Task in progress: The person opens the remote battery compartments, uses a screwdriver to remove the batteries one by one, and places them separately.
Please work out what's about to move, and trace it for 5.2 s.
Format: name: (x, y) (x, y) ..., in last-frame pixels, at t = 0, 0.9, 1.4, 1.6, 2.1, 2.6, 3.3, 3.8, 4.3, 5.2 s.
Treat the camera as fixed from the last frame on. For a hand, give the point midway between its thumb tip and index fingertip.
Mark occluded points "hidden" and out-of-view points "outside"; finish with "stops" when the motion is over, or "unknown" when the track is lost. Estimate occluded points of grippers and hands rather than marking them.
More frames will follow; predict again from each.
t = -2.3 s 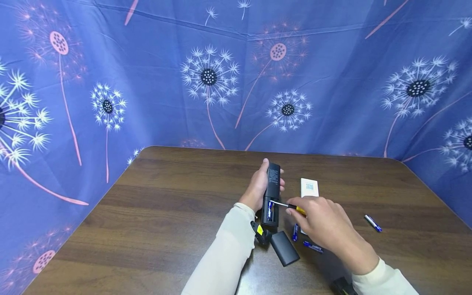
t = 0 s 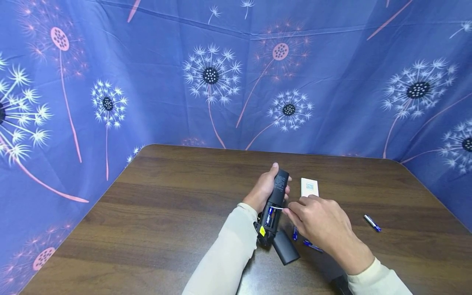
yellow-handled screwdriver: (282, 209) (283, 209) (283, 210) (283, 209) (283, 210) (284, 210) (286, 209) (287, 209) (291, 209) (299, 210)
left hand: (289, 172) (288, 172) (288, 172) (288, 172) (287, 173) (287, 173) (286, 171) (284, 169) (282, 169) (279, 168)

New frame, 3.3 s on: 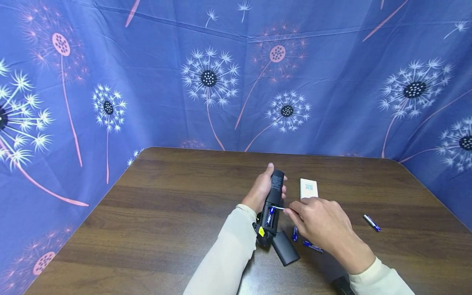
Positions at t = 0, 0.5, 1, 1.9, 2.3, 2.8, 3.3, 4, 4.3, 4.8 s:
yellow-handled screwdriver: (284, 209) (285, 209) (289, 209) (297, 210) (298, 210) (300, 210) (304, 212) (302, 215) stops
blue and silver battery: (271, 216) (271, 215) (271, 214) (270, 213) (271, 214) (272, 212) (274, 213) (291, 227) stops
left hand: (285, 171) (283, 170) (281, 169) (277, 168) (275, 168) (272, 167) stops

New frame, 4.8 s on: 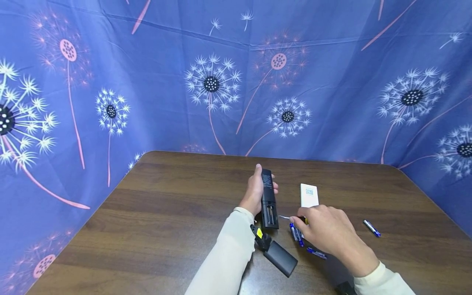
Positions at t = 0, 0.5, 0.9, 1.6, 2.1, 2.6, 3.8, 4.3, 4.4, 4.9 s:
yellow-handled screwdriver: (302, 220) (303, 220) (307, 218) (307, 221) (307, 222) (308, 222) (307, 222) (312, 220) (313, 220) (322, 221)
left hand: (271, 171) (269, 172) (264, 171) (267, 177) (267, 177) (268, 179) (268, 180) (271, 185) stops
right hand: (299, 224) (299, 224) (301, 222) (303, 226) (302, 227) (302, 227) (302, 226) (306, 223) (307, 223) (317, 223)

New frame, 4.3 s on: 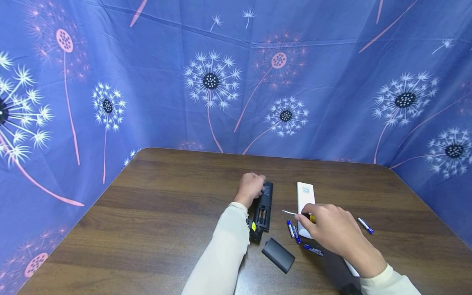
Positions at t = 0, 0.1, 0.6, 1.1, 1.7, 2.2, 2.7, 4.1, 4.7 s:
yellow-handled screwdriver: (310, 217) (311, 217) (320, 218) (331, 221) (344, 224) (356, 228) (367, 230) (374, 224) (368, 230)
right hand: (304, 220) (306, 220) (315, 220) (325, 223) (336, 225) (347, 228) (359, 229) (370, 223) (364, 223)

